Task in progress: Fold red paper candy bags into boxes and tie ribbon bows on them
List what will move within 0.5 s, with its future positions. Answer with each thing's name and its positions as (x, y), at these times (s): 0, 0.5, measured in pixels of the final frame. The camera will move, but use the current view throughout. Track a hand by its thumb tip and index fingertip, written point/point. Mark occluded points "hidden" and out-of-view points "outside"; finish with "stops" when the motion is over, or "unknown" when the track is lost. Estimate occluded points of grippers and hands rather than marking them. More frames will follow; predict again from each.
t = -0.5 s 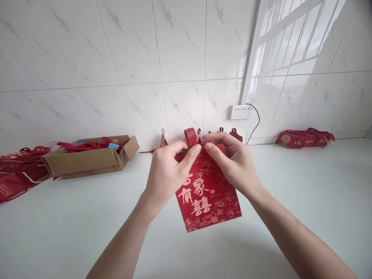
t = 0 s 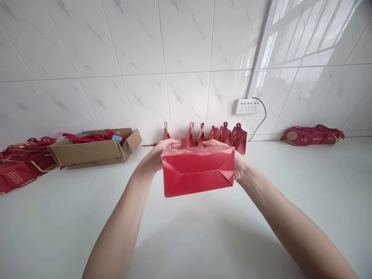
red paper candy bag with gold characters and loop handle: (198, 170) (191, 163)

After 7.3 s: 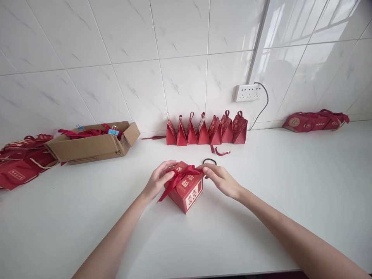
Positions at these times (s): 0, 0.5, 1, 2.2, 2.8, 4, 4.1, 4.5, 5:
red gift box with ribbon bow: (185, 188) (182, 198) (190, 211) (208, 201) (204, 186) (199, 190) (193, 192) (194, 195) (194, 207)
left hand: (174, 169)/(177, 163) (168, 173)/(162, 186) (179, 189)/(170, 193) (198, 211)/(199, 188) (186, 186)/(187, 170) (140, 158)/(140, 163) (138, 156)/(137, 162) (143, 161)/(141, 161) (182, 193)/(188, 181)
right hand: (202, 166)/(197, 172) (197, 179)/(208, 191) (202, 172)/(210, 185) (225, 144)/(226, 155) (208, 164)/(203, 160) (222, 155)/(231, 168) (222, 158)/(230, 171) (215, 161)/(219, 172) (203, 182)/(215, 192)

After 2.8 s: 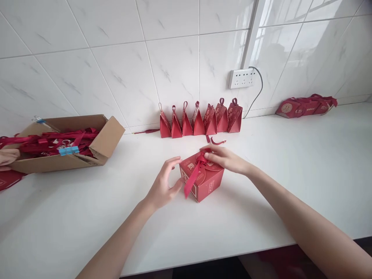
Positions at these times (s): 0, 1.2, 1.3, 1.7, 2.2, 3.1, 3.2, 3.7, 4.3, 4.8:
red gift box with ribbon bow: (202, 176) (196, 181) (191, 183) (191, 186) (192, 198) (192, 210) (191, 210) (192, 192) (193, 192) (192, 198)
left hand: (183, 178)/(183, 161) (131, 152)/(131, 158) (128, 151)/(129, 156) (135, 155)/(133, 155) (179, 185)/(185, 172) (180, 193)/(169, 193) (180, 195)/(165, 195) (173, 178)/(165, 189) (174, 185)/(166, 191) (170, 185)/(158, 187)
right hand: (204, 153)/(199, 150) (219, 143)/(228, 156) (219, 146)/(227, 159) (211, 149)/(216, 161) (200, 172)/(212, 181) (228, 194)/(231, 216) (217, 195)/(220, 204) (239, 200)/(237, 189) (215, 190)/(226, 179) (207, 186)/(219, 183)

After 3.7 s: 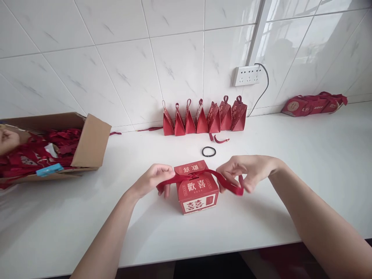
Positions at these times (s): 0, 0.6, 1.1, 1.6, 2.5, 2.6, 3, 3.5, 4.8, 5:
red gift box with ribbon bow: (196, 188) (196, 188) (196, 193) (196, 182) (198, 182) (200, 180) (202, 180) (204, 182) stops
left hand: (177, 173)/(169, 184) (177, 180)/(170, 186) (174, 180)/(161, 182) (176, 175)/(168, 183) (176, 174)/(168, 182) (177, 171)/(173, 180) (184, 166)/(176, 175) (189, 164)/(190, 173) (200, 164)/(199, 170) (196, 155)/(197, 168)
right hand: (243, 195)/(241, 185) (218, 186)/(230, 175) (210, 181)/(222, 179) (210, 165)/(222, 174) (214, 162)/(215, 170) (210, 158)/(208, 168) (196, 160)/(192, 167) (197, 162)/(194, 161) (201, 157)/(200, 162) (200, 159)/(198, 163)

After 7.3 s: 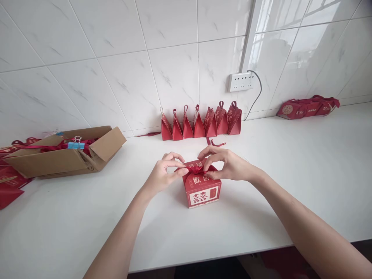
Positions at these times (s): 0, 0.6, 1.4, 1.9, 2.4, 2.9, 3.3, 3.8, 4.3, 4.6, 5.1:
left hand: (188, 169)/(188, 172) (187, 181)/(182, 182) (192, 168)/(193, 170) (194, 172)/(194, 176) (192, 172)/(188, 183) (193, 181)/(187, 188) (191, 183)/(185, 189) (190, 178)/(182, 186) (190, 179)/(179, 185) (189, 181)/(181, 186) (188, 182)/(181, 187)
right hand: (206, 174)/(205, 175) (217, 173)/(214, 176) (198, 172)/(194, 171) (198, 172)/(194, 171) (200, 170)/(195, 166) (205, 171)/(222, 172) (208, 171)/(219, 174) (210, 171)/(217, 172) (211, 166)/(217, 169) (211, 167)/(217, 169) (214, 166)/(218, 168)

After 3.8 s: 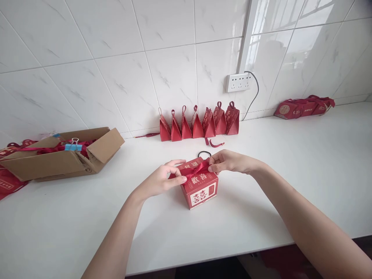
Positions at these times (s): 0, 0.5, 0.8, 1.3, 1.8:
left hand: (188, 179)/(181, 187) (188, 180)/(178, 186) (188, 182)/(179, 187) (186, 183)/(180, 188) (192, 178)/(183, 161)
right hand: (208, 172)/(216, 172) (210, 167)/(216, 170) (210, 167)/(215, 170) (213, 166)/(216, 168) (215, 147)/(220, 158)

